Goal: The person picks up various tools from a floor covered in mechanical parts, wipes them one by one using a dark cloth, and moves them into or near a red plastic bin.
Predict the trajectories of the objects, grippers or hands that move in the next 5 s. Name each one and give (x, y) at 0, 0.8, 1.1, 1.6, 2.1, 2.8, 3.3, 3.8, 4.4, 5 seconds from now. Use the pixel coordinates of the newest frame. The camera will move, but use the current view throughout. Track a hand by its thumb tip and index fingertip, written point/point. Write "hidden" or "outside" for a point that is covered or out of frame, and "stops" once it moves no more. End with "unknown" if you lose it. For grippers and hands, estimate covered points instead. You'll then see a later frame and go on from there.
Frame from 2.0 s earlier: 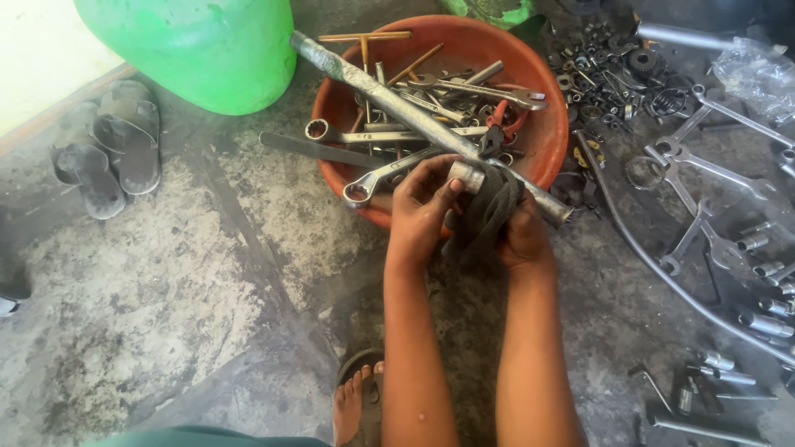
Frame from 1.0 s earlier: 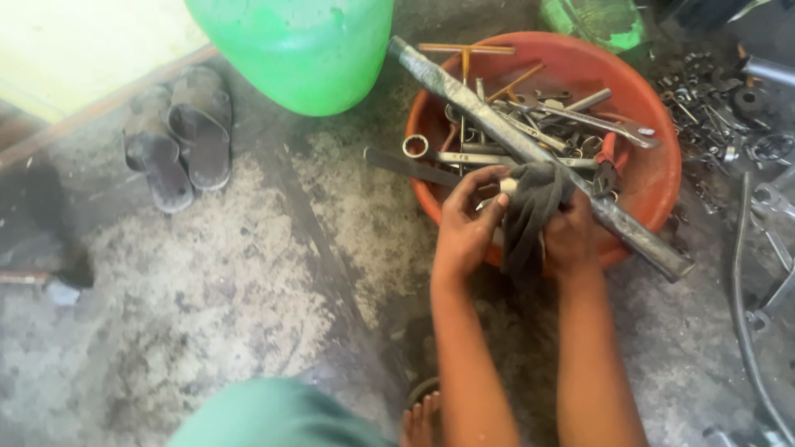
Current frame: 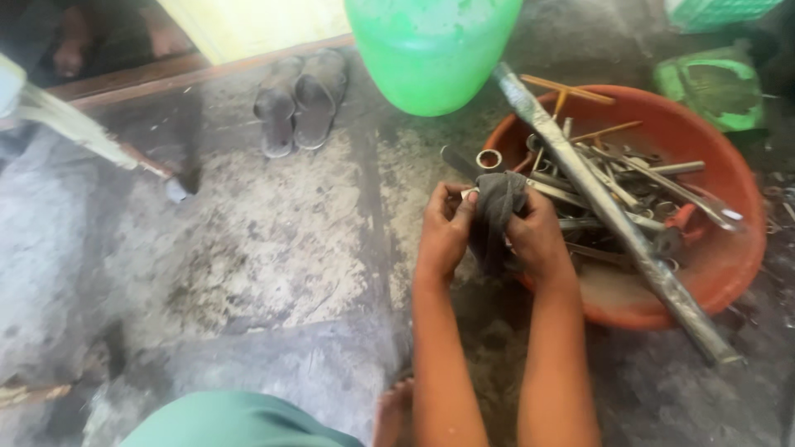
dark cloth: (494, 215) (559, 225) (551, 216) (563, 220) (581, 228) (594, 221) (572, 224) (585, 214) (568, 214) (583, 207)
short chrome socket: (470, 194) (535, 204) (528, 195) (547, 198) (555, 209) (565, 201) (559, 207) (570, 207) (546, 212) (555, 215)
left hand: (476, 196)/(473, 192) (528, 189)/(539, 192) (531, 201)/(529, 189) (542, 211)/(540, 192) (553, 207)/(559, 200) (577, 226)/(579, 183) (544, 226)/(566, 194) (562, 225)/(584, 195) (542, 201)/(540, 208) (551, 198)/(551, 201)
right hand: (491, 202)/(487, 194) (552, 213)/(549, 197) (538, 209)/(539, 190) (555, 206)/(551, 189) (593, 200)/(581, 192) (605, 201)/(591, 183) (567, 214)/(558, 190) (569, 211)/(577, 192) (562, 215)/(563, 197) (568, 213)/(572, 189)

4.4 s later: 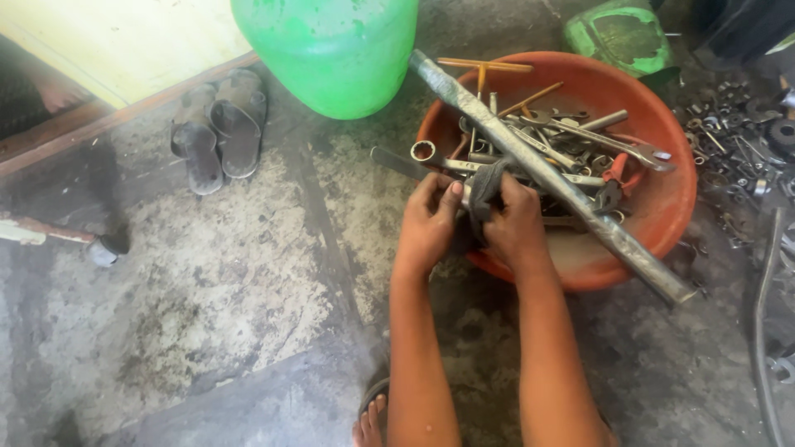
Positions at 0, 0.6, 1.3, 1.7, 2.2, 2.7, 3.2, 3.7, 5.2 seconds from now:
dark cloth: (486, 192) (497, 183) (518, 204) (520, 208) (521, 222) (520, 212) (511, 211) (521, 212) (531, 224)
short chrome socket: (466, 195) (474, 196) (491, 186) (491, 192) (482, 182) (481, 181) (495, 192) (506, 187) (512, 197)
left hand: (459, 185)/(459, 192) (466, 181)/(468, 184) (485, 188)/(483, 175) (479, 182)/(481, 193) (471, 191)/(468, 175) (469, 189)/(467, 178) (480, 183)/(484, 193) (496, 179)/(496, 190) (504, 194)/(502, 203)
right hand: (481, 195)/(478, 178) (484, 192)/(483, 168) (516, 188)/(508, 173) (529, 184)/(516, 176) (536, 200)/(512, 181) (533, 194)/(517, 164) (491, 211)/(497, 177) (514, 207)/(509, 173) (525, 218)/(525, 187)

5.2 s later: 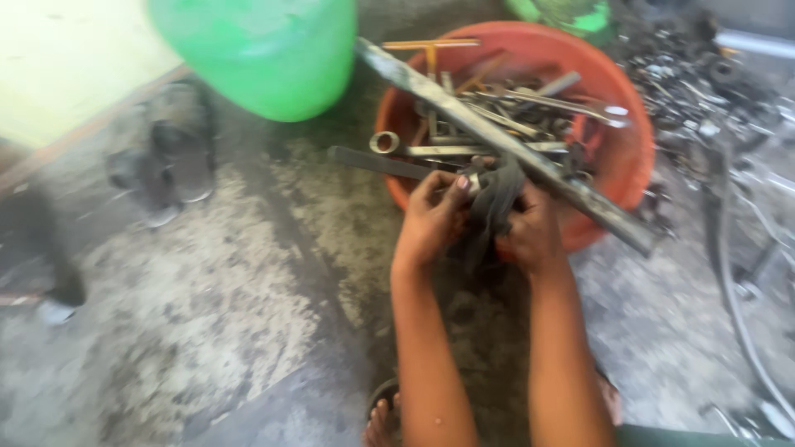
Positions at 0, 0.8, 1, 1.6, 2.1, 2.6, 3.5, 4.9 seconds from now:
dark cloth: (494, 205) (553, 206) (600, 193) outside outside outside outside outside
short chrome socket: (472, 183) (540, 180) (600, 161) outside outside outside (617, 99) hidden
left hand: (464, 180)/(464, 189) (529, 167)/(534, 176) (601, 171)/(598, 154) outside outside outside (611, 95)/(627, 96) outside
right hand: (488, 201)/(483, 170) (542, 205)/(549, 183) (604, 188)/(597, 178) outside outside outside outside outside

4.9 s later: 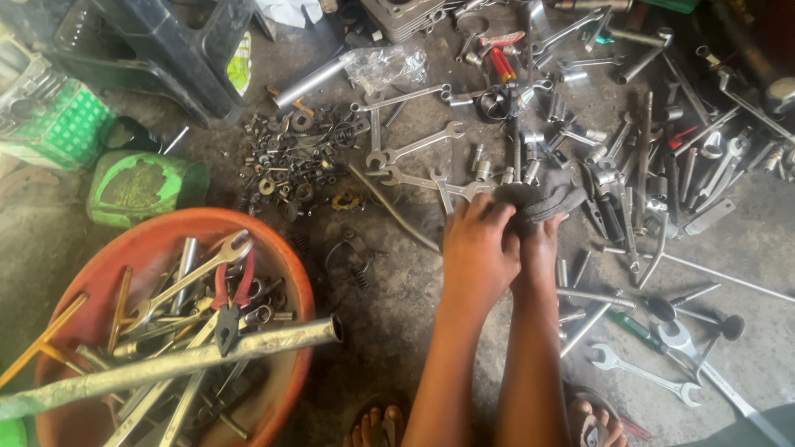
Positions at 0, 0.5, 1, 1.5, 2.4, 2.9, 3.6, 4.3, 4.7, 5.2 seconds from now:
dark cloth: (539, 201) (530, 205) (568, 236) (585, 225) (595, 230) (529, 234) (524, 229) (507, 234) (538, 214) (565, 207)
medium open-ended wrench: (445, 199) (445, 199) (445, 199) (455, 197) (471, 192) (506, 168) (534, 181) (509, 180) (510, 205) (519, 213)
left hand: (508, 234)/(509, 211) (569, 240)/(571, 228) (499, 195)/(508, 194) (498, 222)/(488, 208) (462, 206)/(460, 208) (493, 202)/(493, 183) (501, 221)/(504, 230) (478, 222)/(478, 243) (480, 237)/(481, 255) (488, 246)/(495, 248)
right hand: (530, 210)/(529, 192) (532, 224)/(551, 224) (505, 220)/(528, 219) (513, 219)/(547, 212) (561, 189)/(556, 177) (499, 195)/(494, 200) (531, 199)/(520, 199) (492, 215)/(489, 216) (523, 180)/(524, 173) (569, 164)/(556, 170)

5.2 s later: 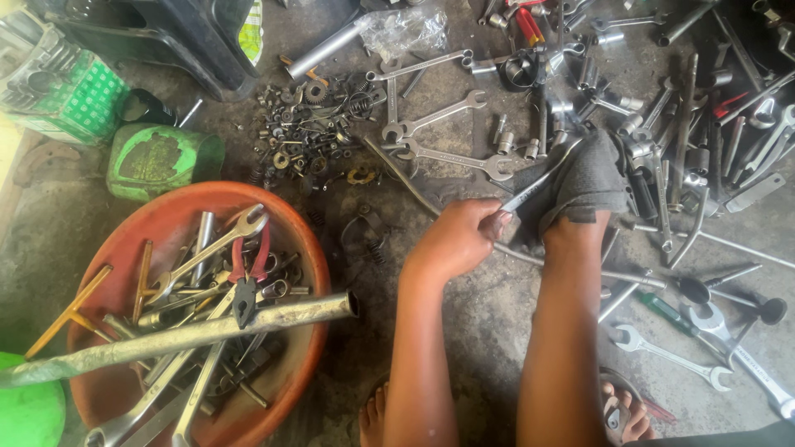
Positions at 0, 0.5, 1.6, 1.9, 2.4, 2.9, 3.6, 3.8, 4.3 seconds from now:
dark cloth: (581, 181) (557, 199) (587, 188) (571, 192) (538, 208) (514, 219) (518, 223) (512, 232) (578, 237)
medium open-ended wrench: (532, 187) (519, 193) (535, 193) (543, 193) (541, 163) (472, 200) (458, 204) (396, 203) (120, 322)
left hand: (498, 222)/(506, 224) (493, 224)/(489, 245) (501, 215)/(497, 212) (510, 222)/(507, 232) (500, 214)/(495, 201) (470, 168)/(476, 174) (423, 176)/(432, 176) (349, 187)/(364, 186) (201, 289)/(215, 261)
right hand: (588, 134)/(573, 141) (569, 131)/(553, 136) (587, 151)/(575, 152) (606, 148)/(572, 146) (534, 193)/(533, 187) (486, 207)/(483, 210) (497, 186)/(490, 190) (533, 176)/(513, 185) (616, 203)/(596, 204)

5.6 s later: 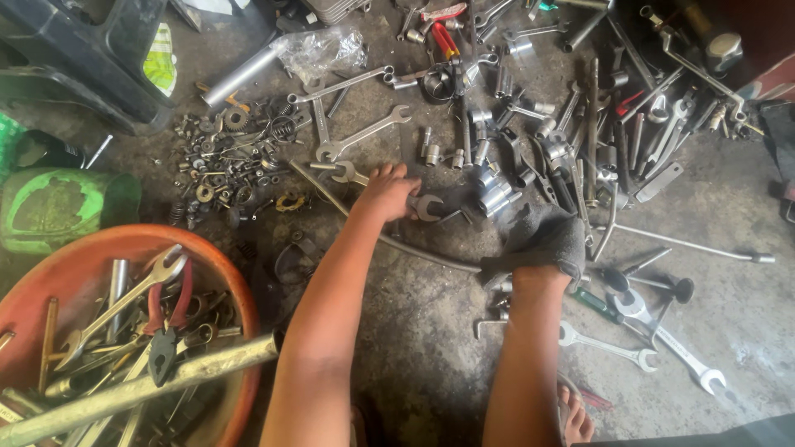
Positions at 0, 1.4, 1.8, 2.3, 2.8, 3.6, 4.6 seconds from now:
dark cloth: (542, 245) (483, 223) (476, 249) (458, 246) (483, 234) (515, 218) (470, 228)
large open-ended wrench: (385, 190) (386, 193) (366, 233) (311, 232) (388, 200) (470, 201) (454, 194)
left hand: (412, 219)/(415, 191) (331, 154)/(367, 139) (322, 186)/(343, 188) (278, 203)/(301, 192) (356, 182)/(376, 154) (427, 203)/(460, 174) (429, 192)/(431, 154)
right hand: (573, 218)/(557, 216) (448, 206)/(449, 204) (447, 225)/(447, 225) (467, 186)/(450, 186) (470, 187)/(458, 203) (556, 171)/(521, 168) (457, 189)/(446, 185)

